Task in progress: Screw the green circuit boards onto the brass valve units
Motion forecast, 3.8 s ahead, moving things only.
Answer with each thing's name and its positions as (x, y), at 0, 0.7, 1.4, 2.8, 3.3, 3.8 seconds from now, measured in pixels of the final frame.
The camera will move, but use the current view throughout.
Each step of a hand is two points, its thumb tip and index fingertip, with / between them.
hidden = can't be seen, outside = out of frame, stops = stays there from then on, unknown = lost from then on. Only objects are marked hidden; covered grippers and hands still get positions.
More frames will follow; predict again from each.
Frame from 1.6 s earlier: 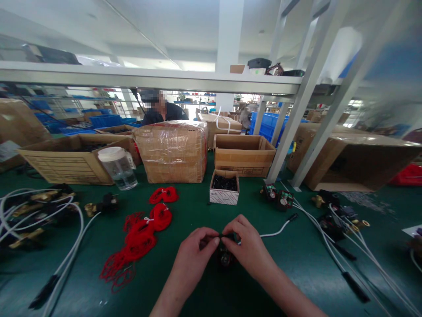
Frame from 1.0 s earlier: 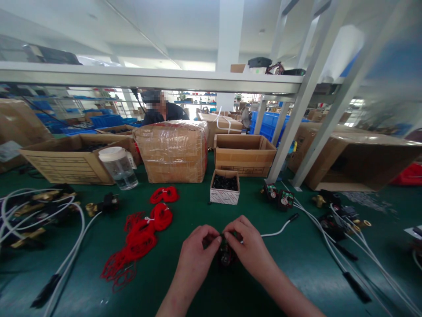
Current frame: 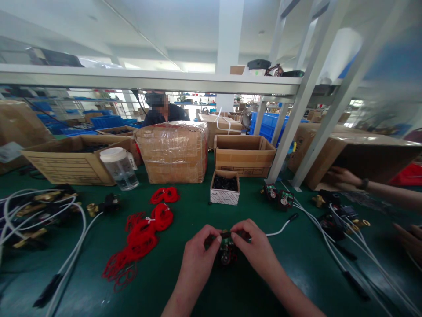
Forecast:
small black plastic part: hidden hidden hidden hidden (224, 174) (248, 242)
left hand: (219, 237)/(222, 241) (219, 238)/(221, 239) (217, 258)/(218, 236) unknown
right hand: (235, 234)/(232, 235) (239, 249)/(236, 249) (240, 262)/(236, 257) (221, 182)/(222, 180) (224, 178)/(223, 175) (246, 248)/(247, 240)

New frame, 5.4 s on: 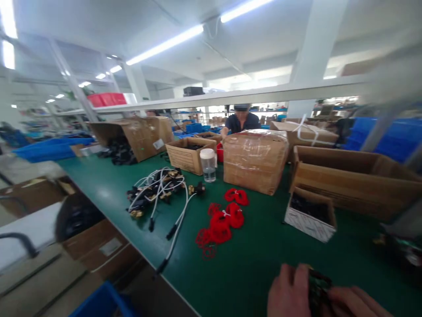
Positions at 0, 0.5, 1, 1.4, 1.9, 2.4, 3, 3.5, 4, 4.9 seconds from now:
black and brass valve unit with green circuit board and white cable: (318, 289) (315, 288) (312, 288) (314, 282) (312, 275) (307, 270) (315, 277) stops

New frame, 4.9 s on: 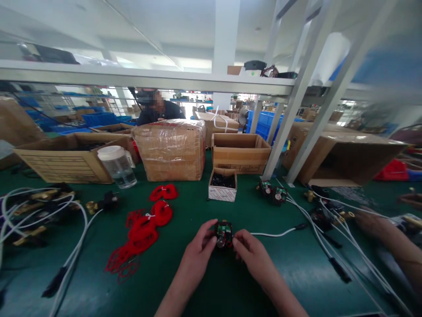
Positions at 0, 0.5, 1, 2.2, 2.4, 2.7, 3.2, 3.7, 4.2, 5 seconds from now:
left hand: (214, 238)/(217, 222) (213, 246)/(217, 221) (217, 250)/(217, 222) stops
right hand: (233, 240)/(233, 245) (232, 245)/(232, 245) (228, 248)/(231, 246) (233, 246)/(231, 247) (235, 244)/(233, 246) (239, 238)/(236, 241) (234, 230)/(234, 235) (236, 235)/(235, 236) (237, 246)/(235, 246) (234, 249)/(236, 247)

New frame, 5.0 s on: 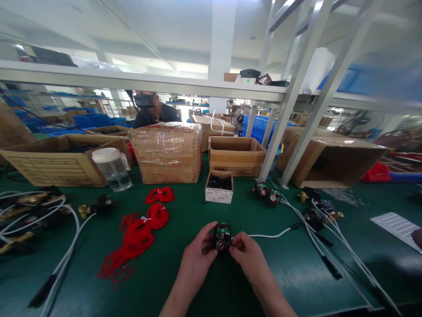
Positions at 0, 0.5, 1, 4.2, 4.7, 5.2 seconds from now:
black and brass valve unit with green circuit board and white cable: (222, 237) (221, 236) (221, 237) hidden hidden (284, 211)
black and brass valve unit with green circuit board and white cable: (102, 206) (102, 206) (102, 206) outside (106, 237) (186, 240)
left hand: (216, 253)/(216, 225) (218, 250)/(215, 224) (221, 250)/(215, 224) outside/(0, 232) unknown

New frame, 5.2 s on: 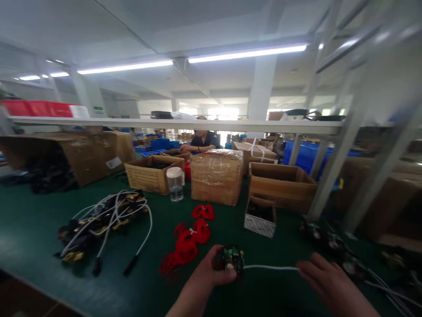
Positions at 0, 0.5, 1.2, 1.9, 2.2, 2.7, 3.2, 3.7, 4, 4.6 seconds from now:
black and brass valve unit with green circuit board and white cable: (229, 262) (249, 268) (254, 268) (251, 265) stops
thin red wire: hidden hidden hidden hidden hidden hidden (180, 257) (198, 253) (204, 251) (246, 287)
left hand: (234, 276)/(231, 252) (246, 291)/(247, 249) (252, 284)/(251, 252) (180, 269)/(182, 272) (178, 252)/(179, 258) (181, 265)/(182, 271) (182, 265)/(182, 271) (199, 252)/(198, 257) (206, 247)/(202, 251) (224, 264)/(226, 264)
right hand: (301, 268)/(297, 273) (288, 270)/(276, 259) (265, 284)/(254, 258) (269, 276)/(262, 253) (271, 274)/(264, 252) (271, 275)/(263, 254) (271, 277)/(262, 255) (271, 275)/(262, 256) (272, 275)/(263, 256) (266, 289)/(255, 279)

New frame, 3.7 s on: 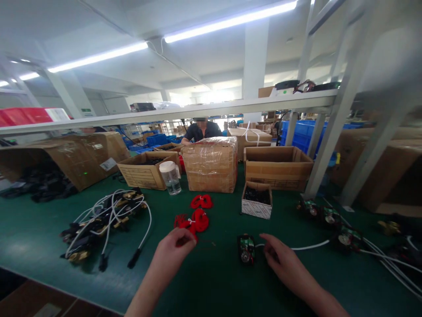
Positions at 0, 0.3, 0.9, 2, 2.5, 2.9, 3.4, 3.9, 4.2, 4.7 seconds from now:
thin red wire: (194, 241) (198, 239) (241, 268) (250, 269) (250, 267) (254, 268) (255, 264) (257, 263) (253, 262) (250, 260)
left hand: (194, 240)/(193, 245) (199, 235)/(197, 239) (219, 249)/(221, 248) (214, 257)/(238, 250) (249, 271)/(252, 261) (256, 271)/(258, 268) (256, 265)/(252, 265) (255, 259)/(249, 259) (253, 259)/(247, 257) (247, 266)/(245, 260)
right hand: (268, 253)/(259, 236) (269, 252)/(260, 236) (260, 267)/(249, 259) (257, 272)/(250, 267) (262, 279)/(251, 272) (261, 276)/(250, 268) (265, 260)/(257, 256) (264, 257)/(253, 265) (259, 267)/(255, 263) (260, 270)/(255, 265)

